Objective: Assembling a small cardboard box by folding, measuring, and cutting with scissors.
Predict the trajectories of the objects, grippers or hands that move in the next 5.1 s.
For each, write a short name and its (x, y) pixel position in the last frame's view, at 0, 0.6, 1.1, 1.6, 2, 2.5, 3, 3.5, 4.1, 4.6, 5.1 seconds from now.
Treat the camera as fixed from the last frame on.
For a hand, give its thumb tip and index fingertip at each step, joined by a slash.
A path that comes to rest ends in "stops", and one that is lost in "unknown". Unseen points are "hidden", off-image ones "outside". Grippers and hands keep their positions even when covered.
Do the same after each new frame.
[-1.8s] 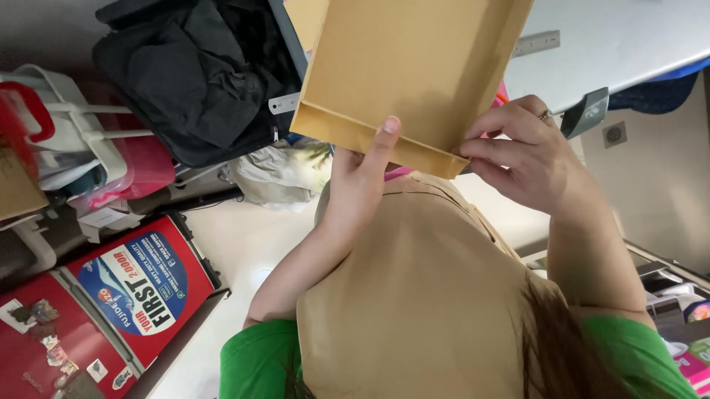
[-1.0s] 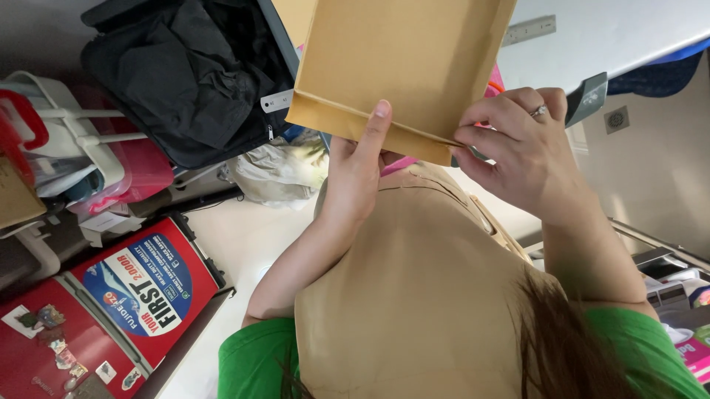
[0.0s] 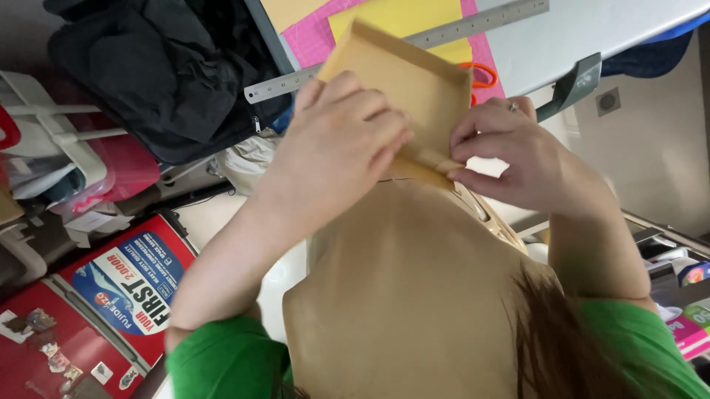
shallow brown cardboard box: (405, 100) (381, 163) (384, 166) (383, 167) (383, 170) (382, 173) (380, 165) (374, 140) (371, 146) (378, 145) (378, 149)
left hand: (405, 133)/(399, 135) (427, 198)/(424, 204) (421, 210)/(417, 218) (416, 208)/(413, 221) (411, 209)/(416, 218) (415, 211)/(415, 222) (409, 190)/(406, 195) (408, 152)/(408, 158) (420, 175)/(408, 189) (421, 175)/(415, 192) (418, 180)/(408, 186)
right hand: (449, 171)/(458, 170) (448, 196)/(436, 193) (448, 190)/(443, 200) (453, 205)/(446, 208) (463, 211)/(448, 212) (472, 215)/(462, 222) (473, 181)/(450, 184) (446, 155)/(428, 151) (445, 178)/(434, 174) (448, 183)/(437, 177) (444, 179)/(432, 173)

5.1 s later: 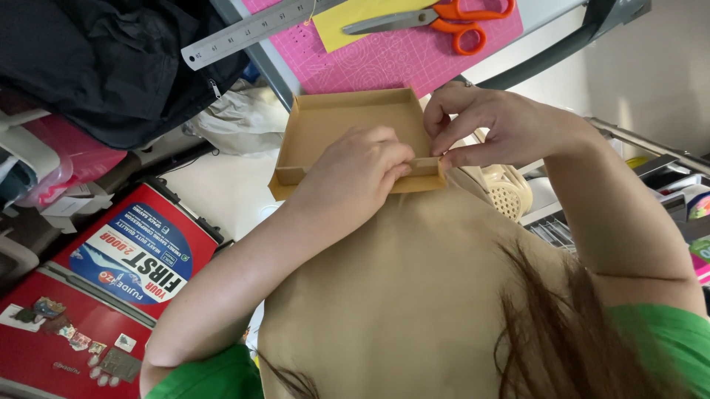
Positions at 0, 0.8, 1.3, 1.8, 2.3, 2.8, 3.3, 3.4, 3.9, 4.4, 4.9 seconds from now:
right hand: (441, 168)/(427, 159) (436, 179)/(430, 172) (433, 180)/(439, 168) (439, 163)/(437, 169) (446, 167)/(440, 168) (437, 167)/(431, 163) (437, 168)/(435, 167) (441, 167)/(437, 167) (436, 166)/(434, 163) (432, 164)/(432, 159) (433, 159)/(430, 142)

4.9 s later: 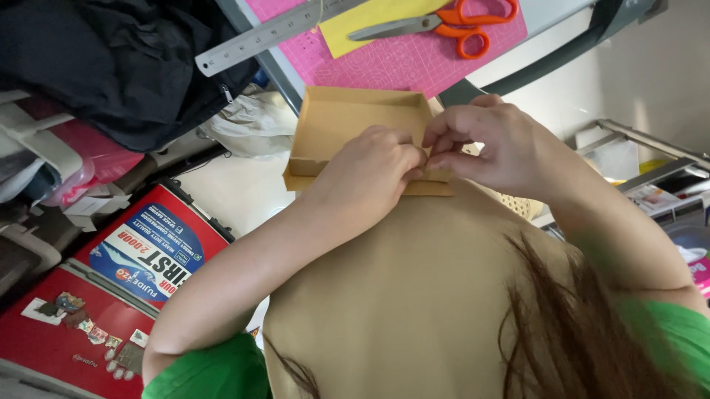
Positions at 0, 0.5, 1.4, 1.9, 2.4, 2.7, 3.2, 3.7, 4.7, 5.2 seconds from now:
shallow brown cardboard box: (364, 133) (398, 114) (384, 169) (379, 184) (375, 173) (372, 173) (371, 130) (380, 147) (349, 67) (347, 70)
left hand: (417, 172)/(406, 176) (376, 153)/(397, 118) (368, 261)/(354, 256) (365, 241)/(356, 238) (366, 223)/(331, 233) (367, 198)/(317, 210) (296, 156)/(282, 158) (342, 176)/(307, 180) (346, 154)/(353, 144) (348, 132)/(353, 134)
right hand: (433, 163)/(429, 147) (495, 133)/(477, 122) (505, 144)/(483, 140) (454, 190)/(426, 172) (430, 196)/(414, 195) (411, 191)/(401, 183) (445, 129)/(442, 99) (455, 144)/(469, 124) (412, 105)/(402, 106) (393, 98)/(390, 102)

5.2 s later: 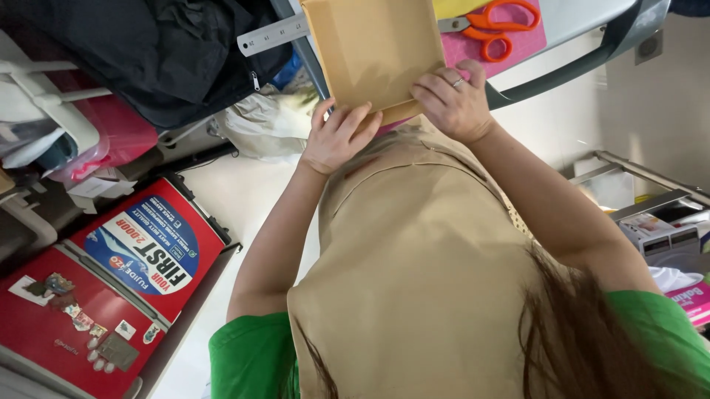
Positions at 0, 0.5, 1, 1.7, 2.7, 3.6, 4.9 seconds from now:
shallow brown cardboard box: (377, 53) (403, 71) (421, 140) (429, 135) (427, 130) (426, 139) (411, 143)
left hand: (371, 114)/(377, 115) (368, 112)/(355, 120) (377, 165)/(367, 148) (367, 157)/(351, 163) (366, 158)/(349, 167) (396, 177)/(382, 157) (396, 168)/(394, 155)
right hand: (418, 83)/(414, 88) (436, 105)/(455, 75) (483, 146)/(491, 132) (495, 131)/(519, 128) (483, 136)/(514, 138) (481, 139)/(487, 112) (418, 162)/(418, 164)

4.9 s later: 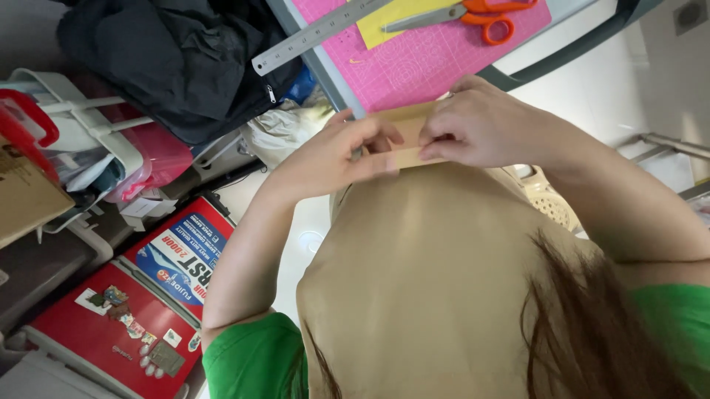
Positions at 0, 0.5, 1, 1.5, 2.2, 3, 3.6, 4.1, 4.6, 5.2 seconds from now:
shallow brown cardboard box: (413, 135) (411, 139) (433, 142) outside (409, 32) (424, 45) (438, 33) (424, 43) (393, 76) (399, 103)
left hand: (398, 160)/(397, 149) (395, 175)/(391, 145) (392, 162)/(389, 131) (327, 91)/(303, 5) (321, 58)/(255, 2) (335, 53)/outside (326, 88)/(310, 41) (302, 94)/(272, 32) (278, 76)/(212, 2) (332, 48)/outside
right hand: (423, 154)/(425, 157) (414, 172)/(434, 161) (422, 162)/(432, 163) (418, 142)/(431, 132) (507, 9)/outside outside outside outside (571, 12)/outside (502, 82)/outside

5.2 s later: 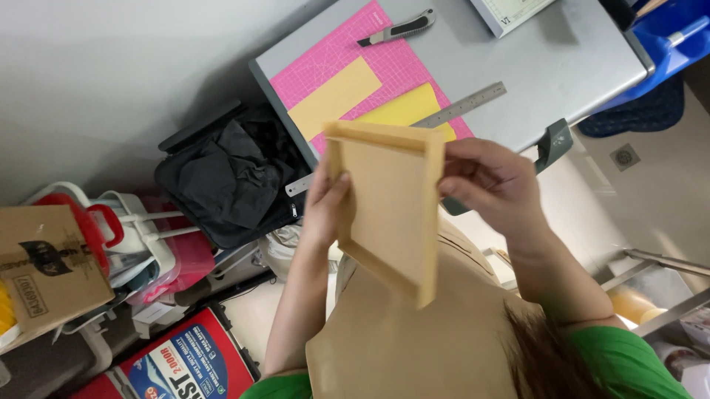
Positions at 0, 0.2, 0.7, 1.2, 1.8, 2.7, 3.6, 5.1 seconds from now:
shallow brown cardboard box: (385, 205) (380, 222) (366, 187) (356, 188) (362, 195) (369, 201) (372, 204) (395, 233)
left hand: (344, 175)/(330, 145) (372, 181)/(366, 151) (320, 169)/(298, 146) (300, 182)/(272, 159) (301, 193)/(271, 168) (307, 193)/(279, 168) (312, 195)/(282, 172) (364, 191)/(366, 157)
right hand: (436, 189)/(439, 152) (405, 202)/(409, 159) (429, 147)/(433, 121) (428, 152)/(428, 130) (446, 165)/(444, 134) (455, 171)/(452, 142) (454, 174)/(451, 145) (444, 202)/(452, 211)

